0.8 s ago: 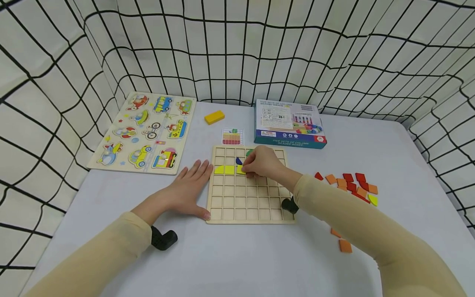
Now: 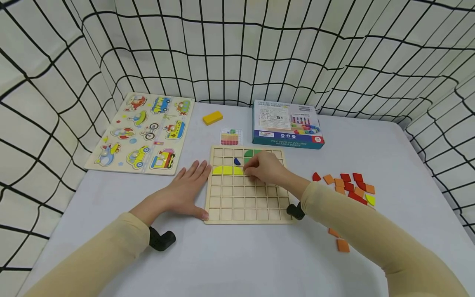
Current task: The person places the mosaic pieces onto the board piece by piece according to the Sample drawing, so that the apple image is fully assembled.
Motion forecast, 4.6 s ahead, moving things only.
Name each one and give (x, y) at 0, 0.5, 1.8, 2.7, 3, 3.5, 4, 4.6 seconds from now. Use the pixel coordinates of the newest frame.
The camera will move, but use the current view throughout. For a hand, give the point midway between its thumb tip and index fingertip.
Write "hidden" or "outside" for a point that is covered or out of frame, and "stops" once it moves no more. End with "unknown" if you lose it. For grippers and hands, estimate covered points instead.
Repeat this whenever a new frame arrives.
yellow square tile: (370, 199) (370, 199) (370, 199) (369, 196) (371, 197) (324, 177) (262, 171) (250, 172)
right hand: (234, 171) (215, 169) (349, 183) (357, 196) (355, 197) (313, 172) (253, 167) (239, 169)

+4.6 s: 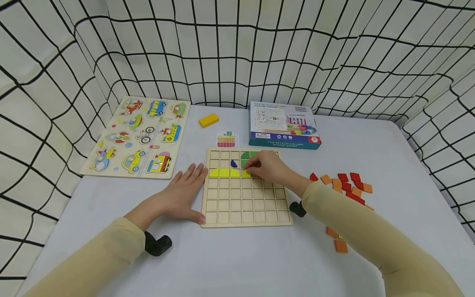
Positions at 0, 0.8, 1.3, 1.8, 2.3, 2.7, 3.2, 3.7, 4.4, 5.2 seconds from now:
yellow square tile: (341, 237) (341, 237) (341, 237) (341, 237) (344, 235) (335, 215) (270, 174) (258, 173) stops
right hand: (236, 171) (256, 169) (320, 208) (331, 233) (331, 234) (325, 213) (262, 173) (248, 170) (246, 172) (344, 193)

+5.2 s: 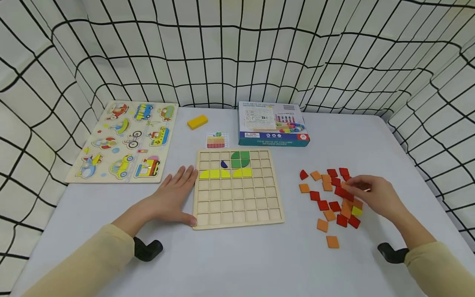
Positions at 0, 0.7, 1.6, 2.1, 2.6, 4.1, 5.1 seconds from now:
yellow quarter-circle tile: (357, 211) (363, 214) (288, 170) (259, 171) stops
orange square tile: (304, 188) (304, 188) (304, 188) hidden hidden (304, 188) (259, 182)
right hand: (334, 188) (348, 214) (276, 171) (249, 168) (246, 171) (294, 188) (251, 179)

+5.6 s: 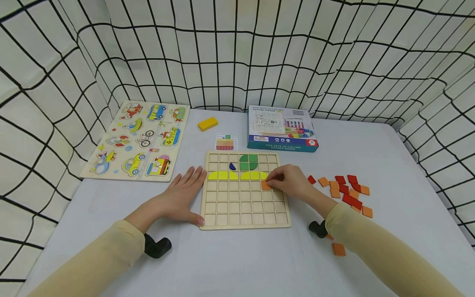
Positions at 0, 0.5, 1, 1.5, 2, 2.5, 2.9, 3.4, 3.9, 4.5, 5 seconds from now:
orange square tile: (324, 181) (324, 181) (324, 181) (326, 182) (291, 183) (267, 194) stops
right hand: (258, 182) (287, 173) (317, 181) (314, 181) (284, 181) (260, 192) (259, 193) (261, 197) (273, 190) (321, 184) (323, 185)

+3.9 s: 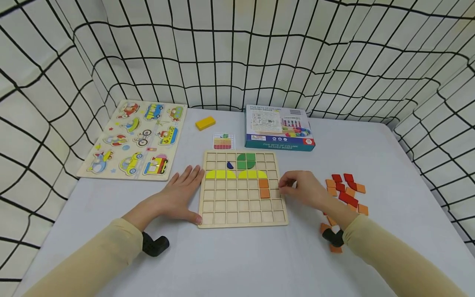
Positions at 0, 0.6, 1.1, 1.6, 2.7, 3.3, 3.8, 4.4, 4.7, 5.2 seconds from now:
orange square tile: (330, 182) (330, 182) (332, 183) (306, 177) (253, 184) stops
right hand: (270, 189) (318, 182) (320, 183) (295, 177) (242, 182) (244, 183) (241, 183) (300, 181) (318, 192) (319, 192)

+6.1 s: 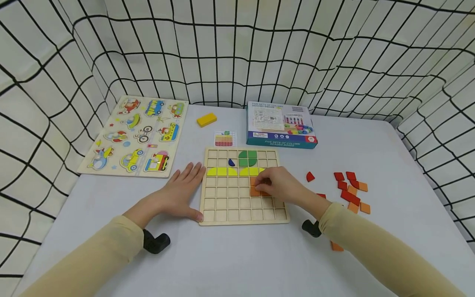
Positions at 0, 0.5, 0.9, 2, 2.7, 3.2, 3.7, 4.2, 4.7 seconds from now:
orange square tile: (363, 186) (363, 186) (363, 186) (363, 186) (363, 186) (363, 186) (366, 187) (327, 171) (250, 177)
right hand: (245, 188) (245, 192) (245, 195) (248, 194) (289, 177) (352, 181) (353, 187) (317, 169) (242, 174)

